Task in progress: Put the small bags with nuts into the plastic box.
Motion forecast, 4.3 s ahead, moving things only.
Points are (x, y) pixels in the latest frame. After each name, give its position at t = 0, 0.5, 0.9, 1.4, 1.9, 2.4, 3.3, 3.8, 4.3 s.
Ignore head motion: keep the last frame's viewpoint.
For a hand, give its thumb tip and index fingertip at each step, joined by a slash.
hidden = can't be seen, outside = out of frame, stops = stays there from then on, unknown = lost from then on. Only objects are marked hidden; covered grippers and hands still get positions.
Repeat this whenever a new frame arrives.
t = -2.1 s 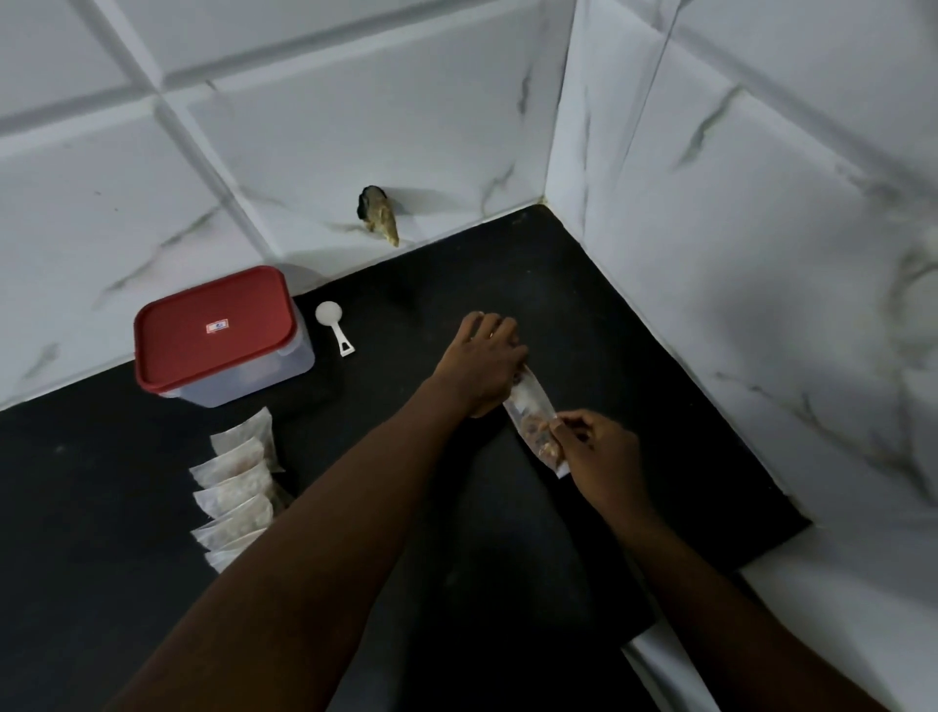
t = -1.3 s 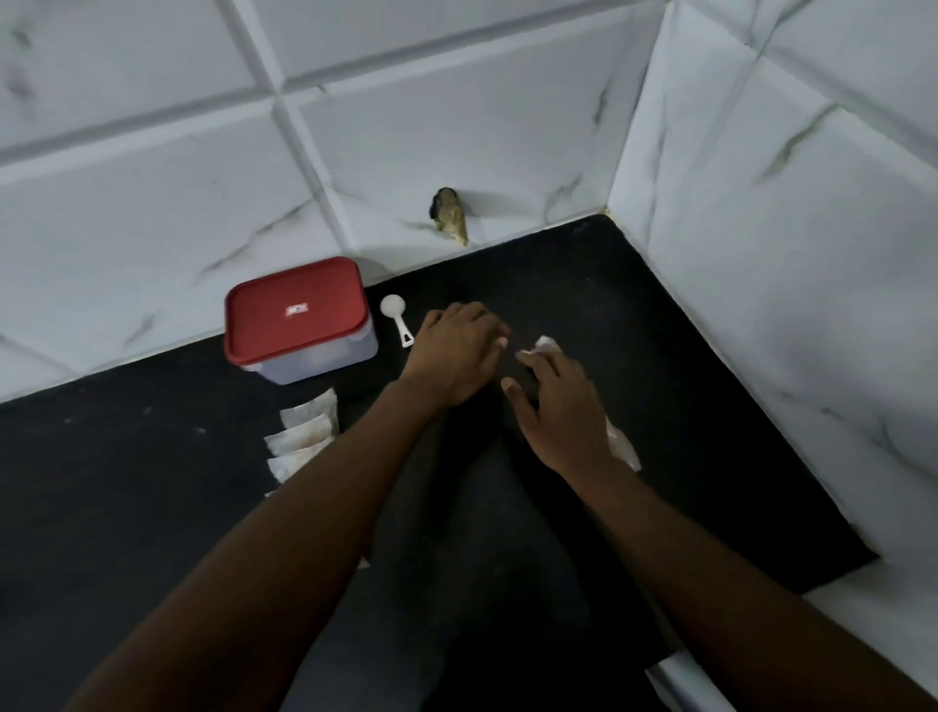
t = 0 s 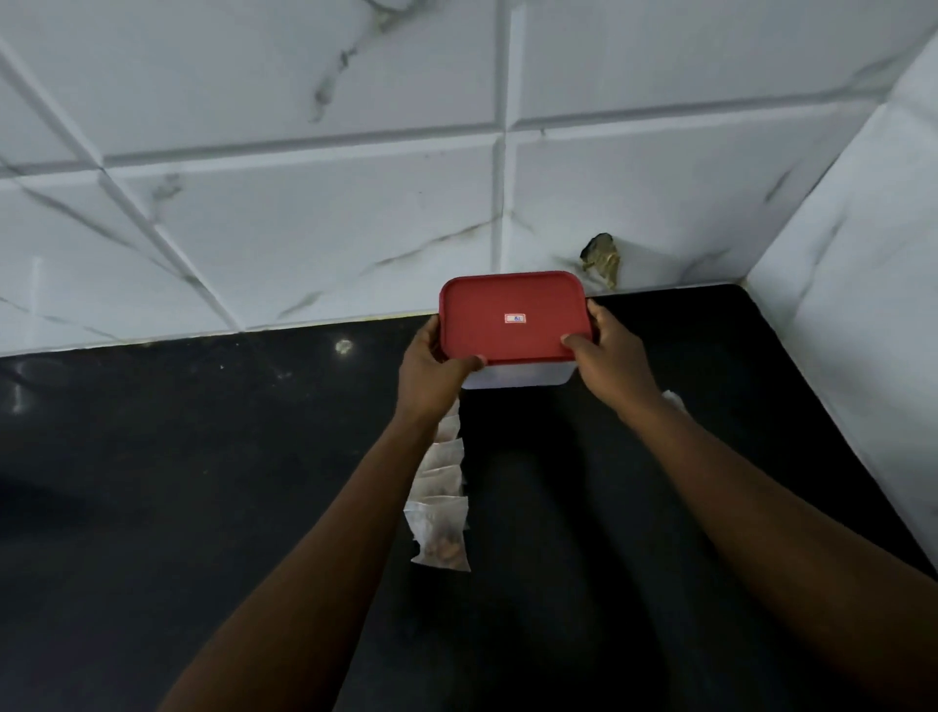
clear plastic box: (517, 357) (608, 487) (602, 504) (614, 495) (608, 491) (616, 507) (613, 479) (623, 478) (623, 478)
red plastic lid: (514, 317) (610, 450) (606, 464) (610, 459) (614, 461) (628, 462) (623, 411) (610, 362) (628, 351)
left hand: (480, 365)/(458, 324) (574, 517)/(546, 453) (590, 533)/(507, 450) (573, 512)/(529, 440) (583, 522)/(523, 444) (657, 514)/(624, 384) (696, 427)/(662, 374) (633, 363)/(599, 250) (575, 335)/(579, 310)
right hand: (569, 333)/(579, 302) (666, 470)/(693, 407) (614, 496)/(639, 426) (538, 514)/(544, 456) (551, 523)/(549, 452) (652, 535)/(703, 425) (647, 524)/(673, 459) (671, 432)/(680, 406) (692, 354)/(690, 340)

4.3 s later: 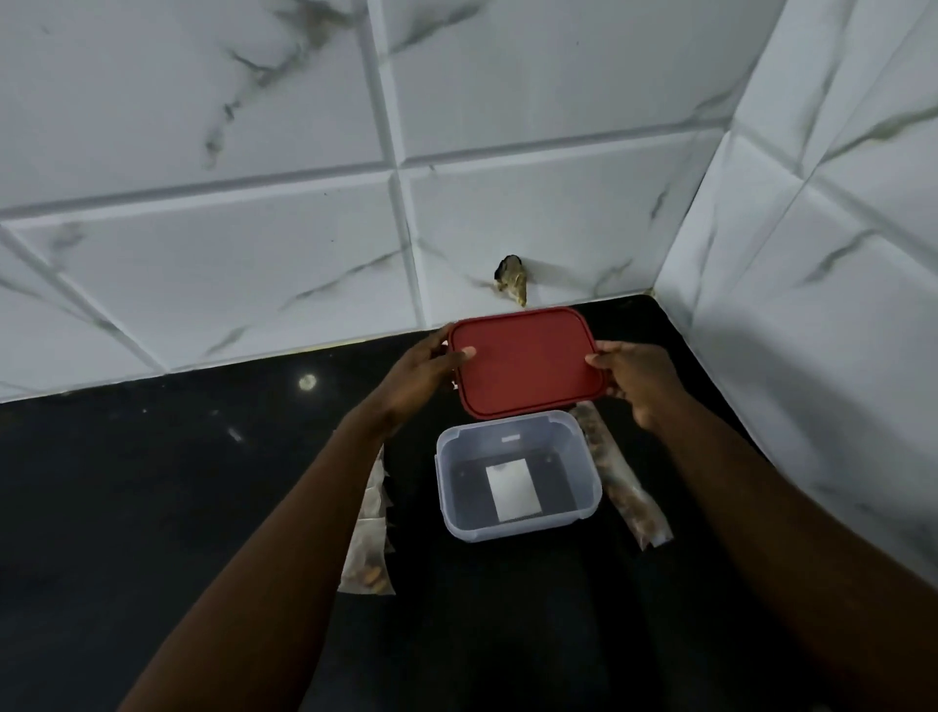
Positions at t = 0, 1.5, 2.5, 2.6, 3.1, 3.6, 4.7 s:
long bag of nuts: (621, 476) (635, 477) (643, 402) (610, 399) (514, 440) (526, 446) (516, 453)
left hand: (469, 350)/(475, 327) (595, 409)/(615, 408) (571, 361)/(582, 347) (520, 370)/(529, 351) (462, 444)/(466, 426) (474, 433)/(476, 418) (485, 475)/(483, 464)
right hand: (587, 360)/(586, 347) (632, 465)/(634, 460) (653, 428)/(654, 412) (628, 416)/(631, 392) (553, 437)/(551, 417) (565, 443)/(555, 424) (548, 458)/(549, 449)

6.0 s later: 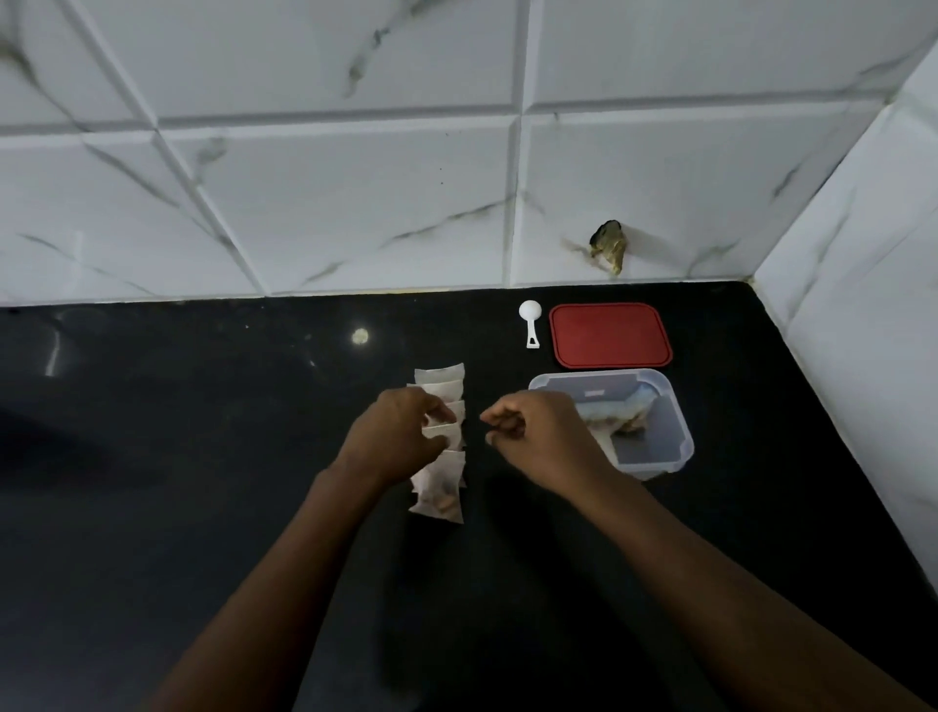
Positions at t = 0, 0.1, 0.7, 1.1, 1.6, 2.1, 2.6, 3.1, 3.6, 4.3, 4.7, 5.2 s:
small bag of nuts: (438, 487) (438, 487) (426, 460) (549, 384) (581, 434) (562, 439) stops
small bag of nuts: (444, 437) (444, 437) (444, 437) (444, 437) (444, 437) (444, 437) (433, 457) (521, 372) (631, 416) (608, 426) stops
small bag of nuts: (453, 413) (453, 413) (453, 413) (453, 413) (453, 413) (453, 413) (453, 413) (453, 413) (453, 413) (453, 413) (453, 413) (432, 432)
left hand: (446, 437)/(454, 418) (430, 455)/(439, 428) (427, 435)/(429, 432) (538, 367)/(541, 364) (556, 416)/(564, 413) (484, 400)/(491, 393) (420, 442)/(429, 423) (508, 357)/(514, 351) (606, 406)/(608, 395) (554, 381)/(565, 374) (447, 401)/(454, 388) (427, 407)/(435, 402)
right hand: (490, 436)/(483, 414) (466, 450)/(462, 429) (461, 437)/(460, 433) (578, 369)/(574, 371) (609, 420)/(600, 417) (531, 385)/(521, 375) (454, 438)/(453, 438) (539, 357)/(533, 349) (644, 408)/(638, 396) (605, 380)/(598, 370) (484, 385)/(475, 378) (452, 407)/(451, 409)

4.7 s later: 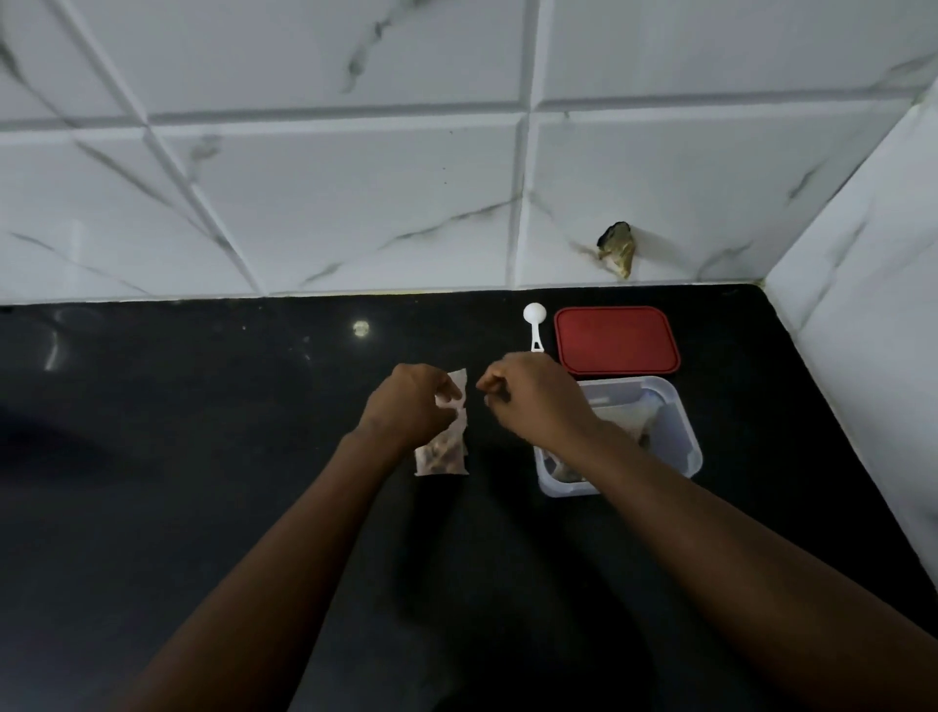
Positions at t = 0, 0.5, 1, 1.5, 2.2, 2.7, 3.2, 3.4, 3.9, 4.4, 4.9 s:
small bag of nuts: (441, 446) (436, 445) (513, 373) (600, 442) (577, 461) stops
small bag of nuts: (440, 408) (440, 408) (440, 408) (440, 408) (440, 419) (441, 426) (451, 407) (487, 381) (641, 415) (631, 442) hidden
left hand: (450, 411)/(457, 398) (429, 416)/(437, 411) (496, 352)/(510, 353) (583, 411)/(594, 411) (505, 412)/(512, 401) (428, 401)/(435, 374) (427, 389)/(438, 388) (461, 364)/(474, 363) (615, 388)/(630, 392) (614, 424)/(626, 410) (469, 375)/(477, 368)
right hand: (489, 396)/(479, 388) (455, 417)/(454, 419) (537, 356)/(531, 356) (620, 413)/(615, 414) (540, 407)/(536, 390) (458, 402)/(449, 374) (474, 388)/(468, 389) (509, 360)/(501, 361) (666, 389)/(658, 387) (653, 430)/(641, 405) (498, 374)/(487, 366)

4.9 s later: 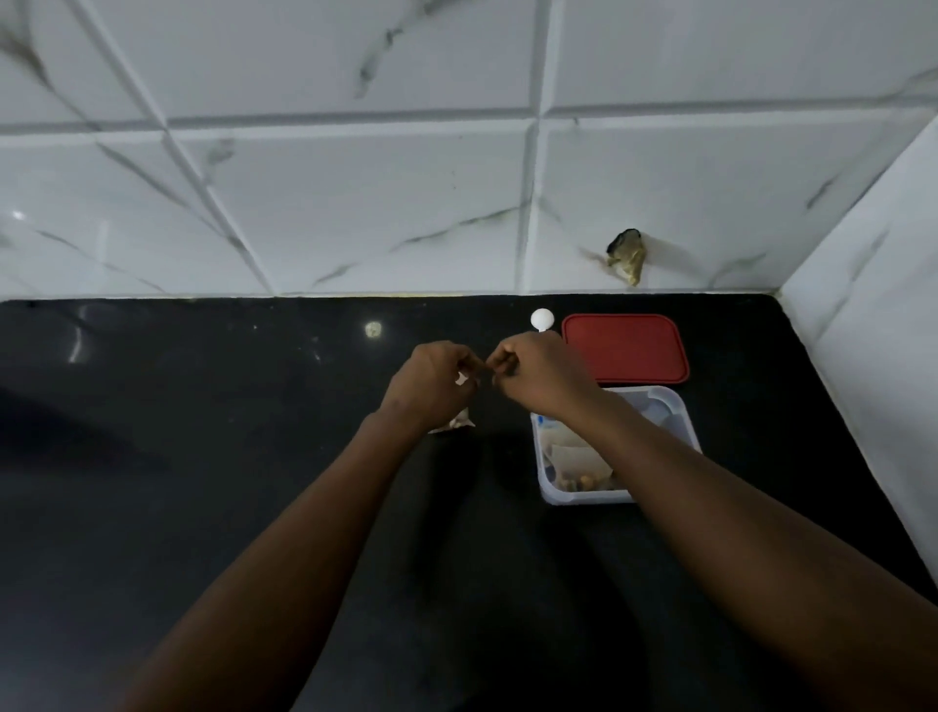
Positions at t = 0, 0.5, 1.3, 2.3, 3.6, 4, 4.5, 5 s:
red plastic lid: (626, 348) (626, 348) (626, 348) (626, 348) (620, 348) (630, 344) (622, 430) (617, 439)
small bag of nuts: (457, 415) (442, 398) (529, 362) (617, 467) (614, 462) (614, 462) hidden hidden
left hand: (472, 380)/(480, 373) (427, 385)/(430, 369) (503, 344)/(509, 340) (589, 451)/(601, 444) (584, 342)/(571, 353) (544, 318)/(552, 344) (549, 440)/(547, 422) (548, 456)/(551, 432)
right hand: (500, 379)/(490, 371) (465, 383)/(462, 367) (549, 333)/(546, 327) (635, 448)/(626, 438) (661, 342)/(666, 346) (723, 312)/(694, 337) (696, 429)/(700, 409) (695, 434)/(691, 411)

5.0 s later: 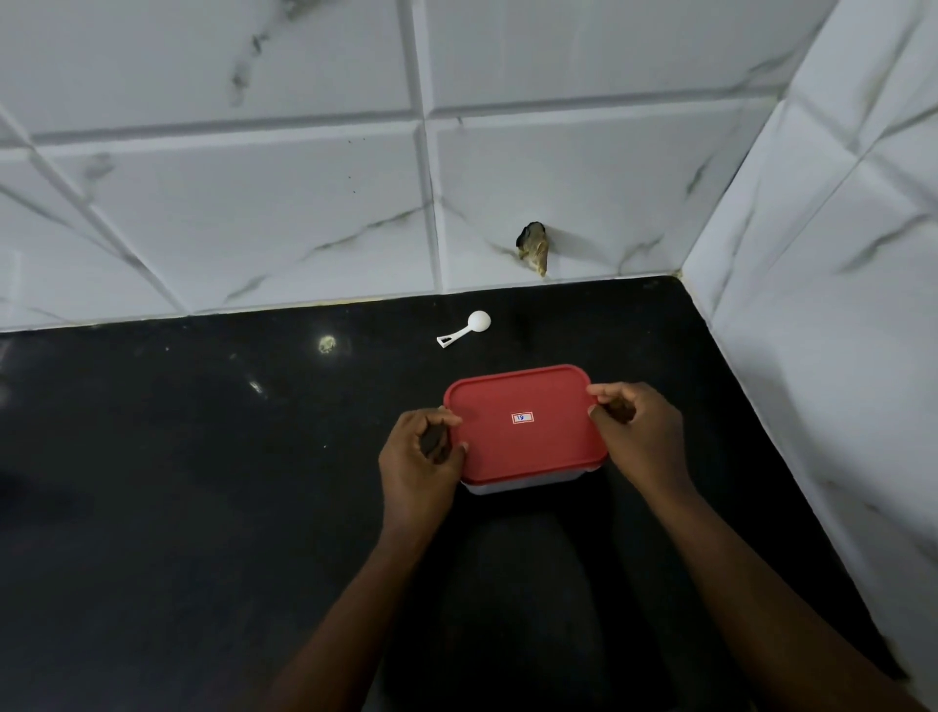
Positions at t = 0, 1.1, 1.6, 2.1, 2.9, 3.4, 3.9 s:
clear plastic box: (528, 458) hidden (483, 466) (383, 412) (388, 343) (404, 342) (405, 337)
red plastic lid: (525, 423) (522, 421) (477, 431) (373, 376) (380, 306) (397, 306) (397, 300)
left hand: (461, 447)/(458, 422) (492, 422)/(462, 377) (424, 427)/(397, 389) (318, 375)/(299, 348) (327, 304)/(312, 281) (345, 304)/(328, 283) (350, 294)/(330, 278)
right hand: (598, 410)/(592, 389) (551, 403)/(573, 359) (512, 413)/(546, 371) (404, 369)/(439, 324) (409, 298)/(442, 265) (426, 295)/(457, 261) (426, 287)/(459, 256)

